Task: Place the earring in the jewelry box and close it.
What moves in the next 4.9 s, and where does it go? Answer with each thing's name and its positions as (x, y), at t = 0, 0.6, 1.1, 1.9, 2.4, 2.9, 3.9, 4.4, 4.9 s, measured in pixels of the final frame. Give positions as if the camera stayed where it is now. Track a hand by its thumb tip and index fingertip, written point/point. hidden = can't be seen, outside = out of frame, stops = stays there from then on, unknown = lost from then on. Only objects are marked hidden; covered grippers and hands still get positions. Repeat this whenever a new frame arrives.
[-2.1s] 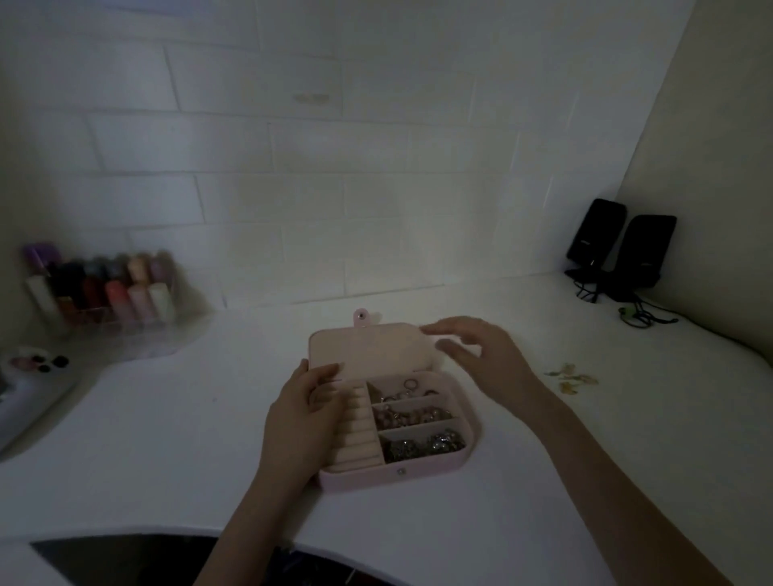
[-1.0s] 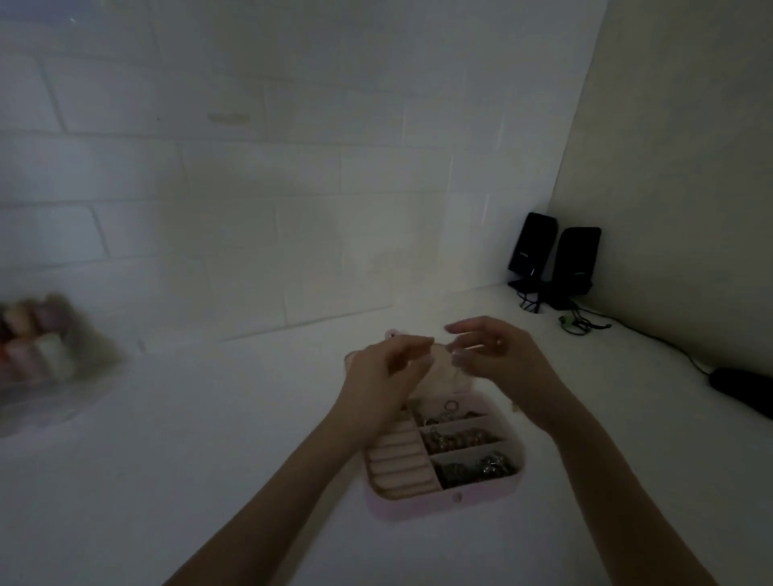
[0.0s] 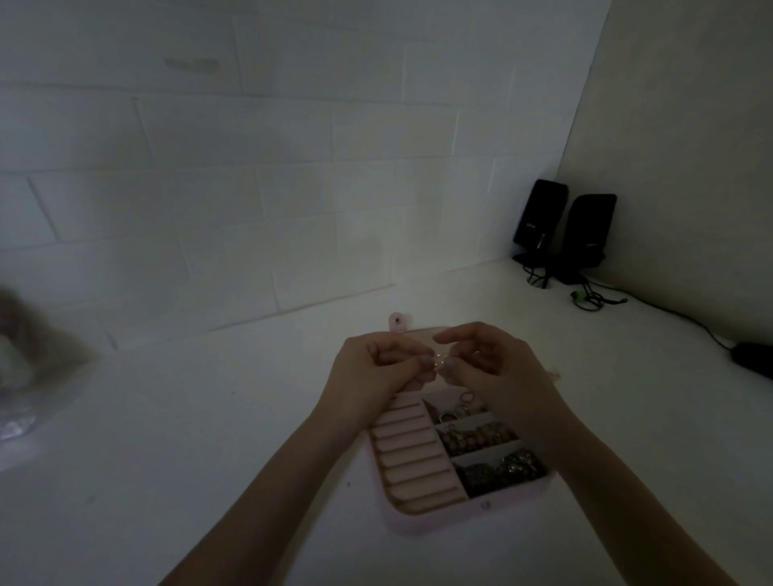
flower dangle earring: (438, 361) (442, 355) (445, 352) (439, 348) (440, 354) (430, 356) (401, 410) (401, 416) (396, 418)
left hand: (430, 358)/(433, 355) (448, 375)/(440, 348) (439, 359)/(438, 354) (425, 345)/(430, 342) (416, 346)/(430, 335) (408, 352)/(411, 346) (383, 394)/(389, 396) (380, 404)/(391, 404) (385, 407)/(389, 391)
right hand: (440, 359)/(435, 342) (445, 352)/(433, 336) (449, 349)/(435, 333) (447, 348)/(441, 345) (449, 345)/(438, 338) (434, 358)/(432, 354) (406, 409)/(396, 405) (403, 418)/(396, 413) (402, 422)/(393, 417)

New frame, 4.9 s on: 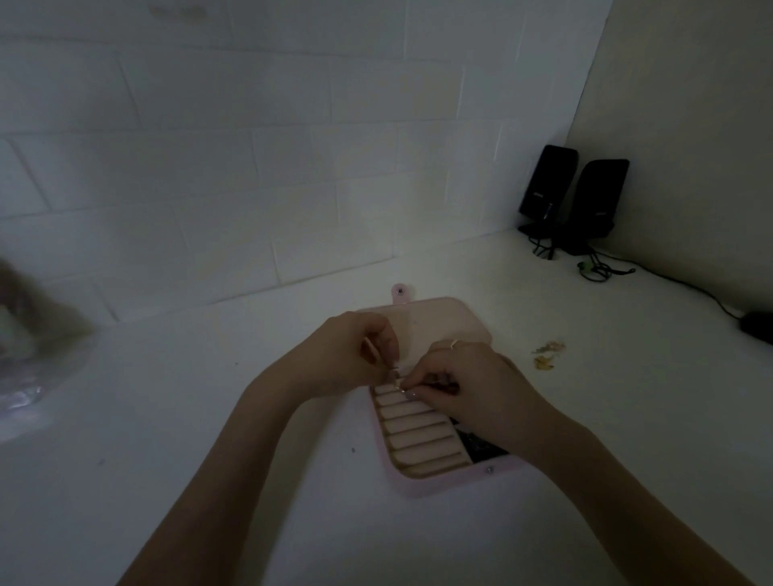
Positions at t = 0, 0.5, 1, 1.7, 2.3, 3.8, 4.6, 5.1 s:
flower dangle earring: (551, 347) (551, 347) (548, 348) (545, 349) (471, 329) (435, 327) stops
left hand: (388, 377)/(393, 360) (381, 381)/(392, 363) (386, 385)/(391, 362) (389, 369)/(391, 355) (417, 316)/(421, 308) (419, 327)/(414, 312) (417, 326)/(418, 316) (413, 320)/(414, 311)
right hand: (406, 390)/(397, 386) (401, 398)/(377, 365) (474, 317)/(464, 316) (541, 345)/(542, 341) (463, 334)/(463, 285) (429, 342)/(435, 325) (432, 334)/(434, 328) (430, 331)/(425, 325)

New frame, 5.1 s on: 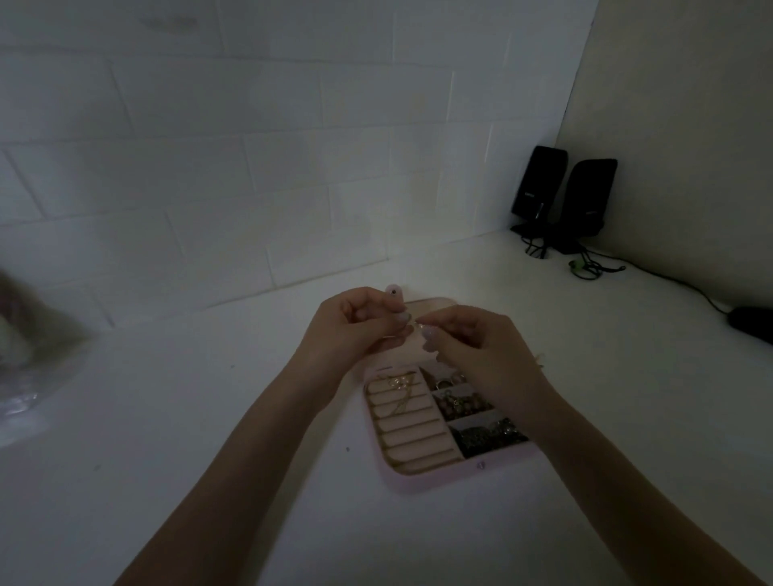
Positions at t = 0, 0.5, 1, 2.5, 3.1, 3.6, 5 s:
flower dangle earring: (420, 326) (422, 327) (419, 333) (428, 332) (421, 361) (421, 365) (422, 373)
left hand: (405, 320)/(405, 311) (408, 317)/(406, 306) (408, 324)/(405, 312) (416, 340)/(408, 313) (400, 359)/(392, 345) (400, 358)/(401, 346) (398, 364)/(419, 356)
right hand: (422, 331)/(416, 324) (428, 319)/(420, 330) (421, 334)/(429, 327) (411, 335)/(424, 325) (424, 362)/(413, 327) (426, 370)/(411, 348) (421, 374)/(411, 361)

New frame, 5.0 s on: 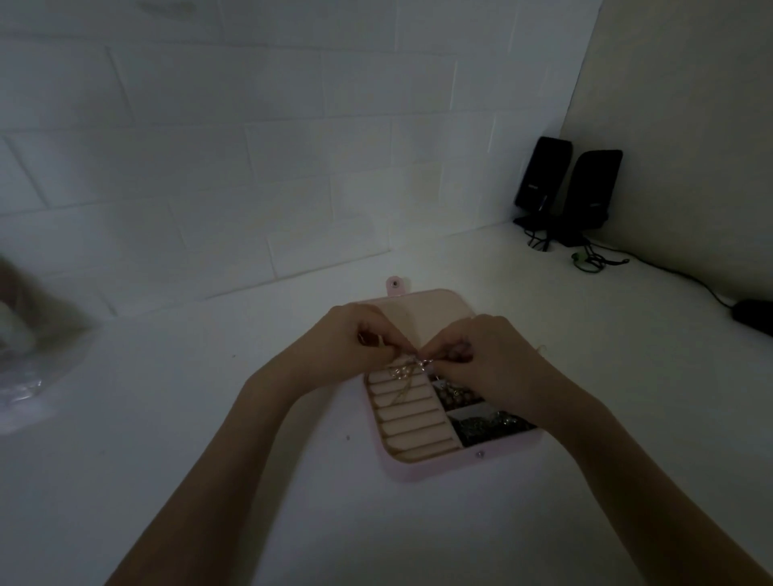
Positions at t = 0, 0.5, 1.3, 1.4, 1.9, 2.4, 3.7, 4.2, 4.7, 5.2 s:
flower dangle earring: (401, 373) (401, 373) (401, 373) (401, 373) (401, 373) (401, 373) (401, 373) (404, 371) (394, 371) (380, 385)
flower dangle earring: (423, 364) (424, 364) (426, 360) (427, 358) (427, 355) (425, 347) (419, 344) (413, 337) stops
left hand: (399, 354)/(419, 346) (393, 354)/(417, 353) (399, 368)/(414, 361) (402, 367)/(412, 359) (400, 354)/(407, 352) (401, 356)/(419, 348) (401, 344)/(409, 337) (410, 328)/(410, 323) (406, 329)/(408, 324) (405, 333)/(406, 327)
right hand: (422, 365)/(411, 352) (423, 367)/(413, 356) (427, 363)/(418, 348) (425, 363)/(419, 350) (428, 357)/(423, 347) (424, 350)/(423, 341) (424, 351)/(417, 339) (398, 369)/(409, 365) (394, 355)/(405, 376) (413, 324)/(424, 357)

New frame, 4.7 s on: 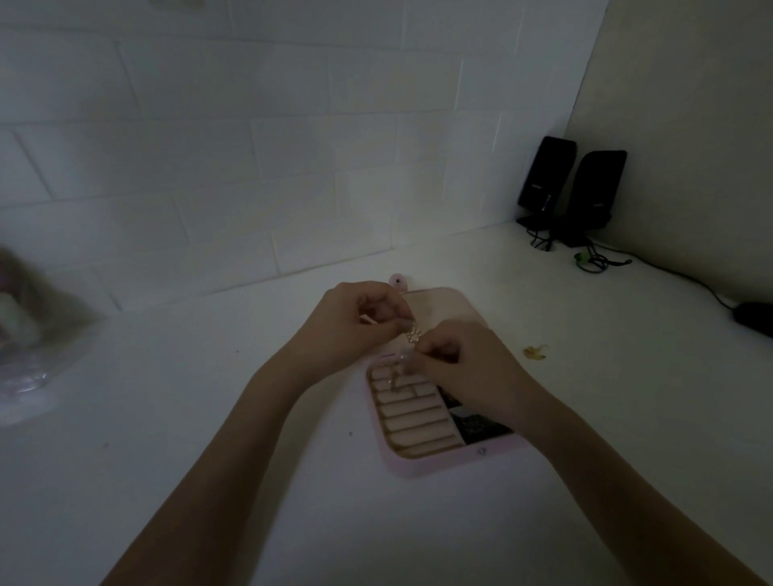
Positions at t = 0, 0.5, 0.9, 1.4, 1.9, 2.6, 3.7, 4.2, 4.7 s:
flower dangle earring: (397, 367) (383, 381) stops
flower dangle earring: (413, 337) (415, 339) (428, 335) (419, 350) (421, 364) (417, 368) (419, 375) stops
small gold earring: (534, 353) (534, 353) (534, 353) (534, 353) (534, 353) (534, 353) (532, 353) (526, 347) (444, 317)
left hand: (409, 326)/(411, 321) (408, 330)/(410, 324) (409, 329)/(412, 321) (400, 349)/(403, 348) (400, 361)/(412, 355) (398, 367)/(414, 340) (399, 367)/(414, 333) (395, 359)/(412, 329) (426, 318)/(436, 315)
right hand: (397, 351)/(407, 372) (416, 321)/(427, 354) (417, 339)/(428, 335) (416, 353)/(417, 350) (418, 365)/(415, 362) (415, 379)/(399, 350) (524, 347)/(536, 340) (516, 345)/(528, 340) (444, 319)/(441, 304)

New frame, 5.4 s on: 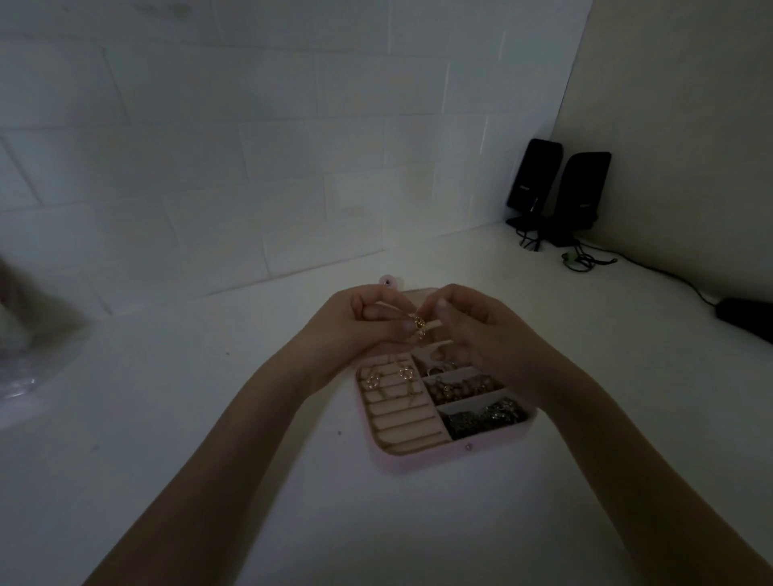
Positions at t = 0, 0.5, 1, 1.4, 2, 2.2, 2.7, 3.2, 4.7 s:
small gold earring: (420, 326) (419, 324) (421, 316) (414, 312) (419, 306) (423, 305) (417, 307) (402, 370) (392, 405)
left hand: (413, 332)/(415, 316) (409, 335)/(406, 312) (409, 331)/(407, 311) (396, 303)/(398, 293) (402, 314)/(408, 295) (400, 314)/(404, 294) (397, 302)/(395, 289) (386, 371)/(394, 361) (381, 401)/(392, 394)
right hand: (432, 307)/(420, 318) (425, 323)/(418, 316) (428, 316)/(422, 301) (422, 317)/(422, 313) (429, 311)/(427, 300) (427, 313)/(422, 298) (424, 314)/(420, 302) (412, 370)/(401, 365) (395, 402)/(389, 401)

